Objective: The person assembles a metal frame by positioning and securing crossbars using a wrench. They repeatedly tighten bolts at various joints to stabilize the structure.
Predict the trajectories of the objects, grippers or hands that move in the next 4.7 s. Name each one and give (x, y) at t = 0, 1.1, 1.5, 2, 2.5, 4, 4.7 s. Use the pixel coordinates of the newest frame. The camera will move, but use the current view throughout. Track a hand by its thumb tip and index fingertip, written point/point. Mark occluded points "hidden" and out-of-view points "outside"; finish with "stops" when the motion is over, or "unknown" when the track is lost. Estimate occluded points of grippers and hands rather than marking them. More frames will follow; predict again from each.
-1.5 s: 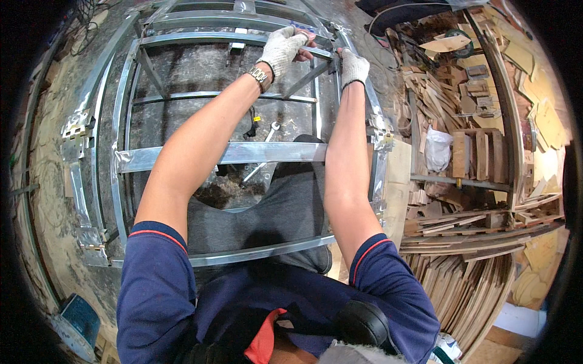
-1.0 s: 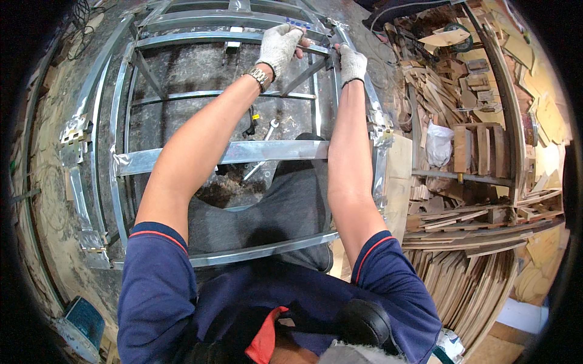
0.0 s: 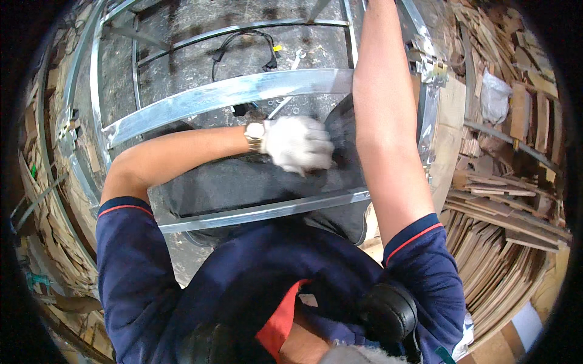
left hand: (307, 172)/(327, 156) (296, 124)/(294, 119) (289, 125)/(286, 122) (282, 117)/(279, 116) outside (278, 120)/(276, 114) (272, 104)/(272, 94)

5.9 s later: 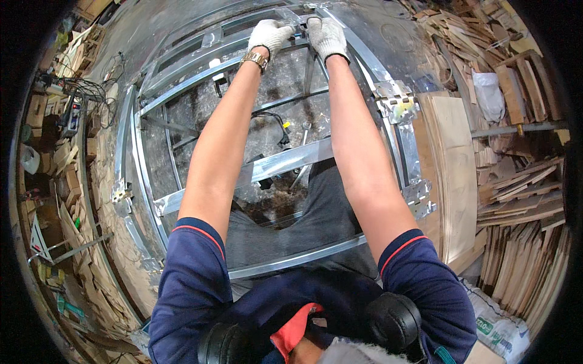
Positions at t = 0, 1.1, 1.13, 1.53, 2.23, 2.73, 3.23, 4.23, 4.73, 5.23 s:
left hand: (294, 31)/(284, 30) (296, 36)/(293, 34) (296, 36)/(294, 33) (293, 26)/(289, 30) (283, 12)/(290, 27) (292, 17)/(286, 30) (286, 15)/(291, 22) (321, 71)/(321, 58) (303, 144)/(303, 135) (314, 138)/(308, 122)
right hand: (308, 17)/(313, 25) (309, 24)/(313, 30) (309, 23)/(314, 30) (310, 21)/(313, 28) (310, 21)/(315, 29) (310, 20)/(316, 29) (312, 19)/(315, 29) (316, 14)/(317, 17) (308, 20)/(318, 33) (317, 25)/(316, 37)

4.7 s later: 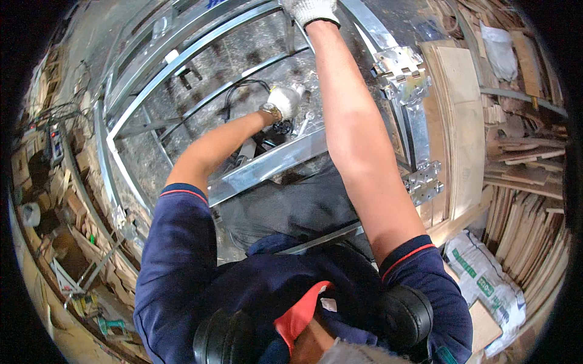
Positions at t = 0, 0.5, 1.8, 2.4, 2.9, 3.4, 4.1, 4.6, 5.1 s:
silver combination wrench: hidden hidden outside outside outside outside outside (388, 53) (382, 175)
left hand: (296, 106)/(294, 95) (307, 97)/(298, 80) (279, 17)/(255, 9) (292, 5)/outside (289, 7)/outside (289, 6)/(272, 1) (285, 6)/outside (276, 2)/outside (301, 120)/(312, 113)
right hand: outside outside outside outside outside outside outside (373, 60)/(358, 46) (378, 198)/(377, 180)

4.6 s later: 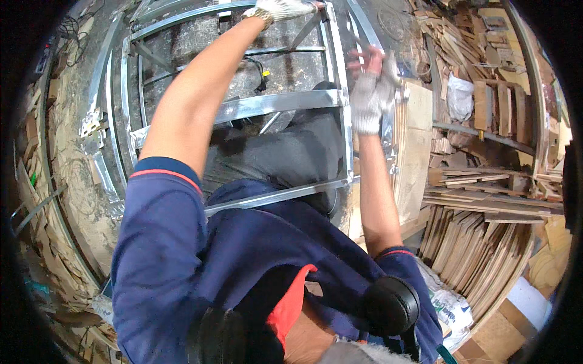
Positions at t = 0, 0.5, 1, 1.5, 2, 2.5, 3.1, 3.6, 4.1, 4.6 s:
silver combination wrench: (375, 66) (353, 159) (353, 159) (352, 155) (403, 110) (352, 119) (348, 119) (345, 119) (433, 89) outside
silver combination wrench: (271, 122) (271, 122) (279, 103) (287, 85) (303, 40) outside outside outside outside outside
left hand: (319, 4)/outside (284, 102)/(294, 100) (277, 121)/(281, 117) (277, 89)/(282, 83) (297, 41)/(287, 39) outside outside outside outside outside
right hand: (375, 58)/(365, 50) (350, 160)/(352, 145) (347, 163)/(351, 149) (352, 157)/(351, 147) (405, 100)/(380, 104) (355, 110)/(338, 109) (352, 113)/(332, 114) (350, 115)/(332, 117) (434, 76)/(413, 72) outside

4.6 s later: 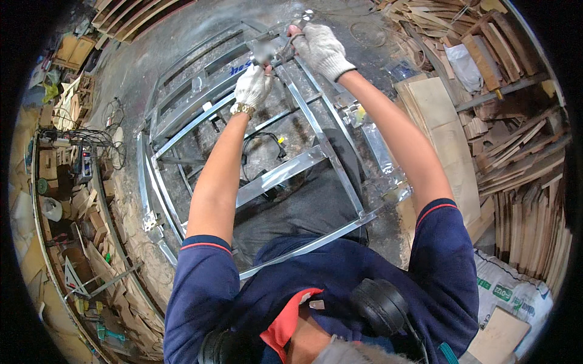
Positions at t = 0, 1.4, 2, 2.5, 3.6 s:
silver combination wrench: (292, 36) (275, 38) (266, 30) (280, 31) (261, 46)
silver combination wrench: (262, 60) (267, 70) stops
right hand: (287, 28)/(296, 37) (268, 32)/(277, 35) (257, 28)/(264, 32) (273, 20)/(277, 26) (254, 36)/(261, 40)

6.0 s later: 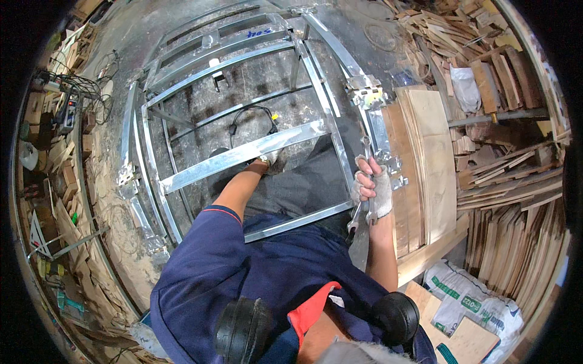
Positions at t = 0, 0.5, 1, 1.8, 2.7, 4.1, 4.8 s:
silver combination wrench: (370, 182) (367, 182) (359, 178) (365, 178) (358, 180) stops
right hand: (371, 158)/(370, 171) (370, 156)/(367, 170) (365, 154)/(361, 167) (369, 154)/(365, 167) (360, 159)/(356, 173) (364, 156)/(360, 169) (363, 155)/(360, 169)

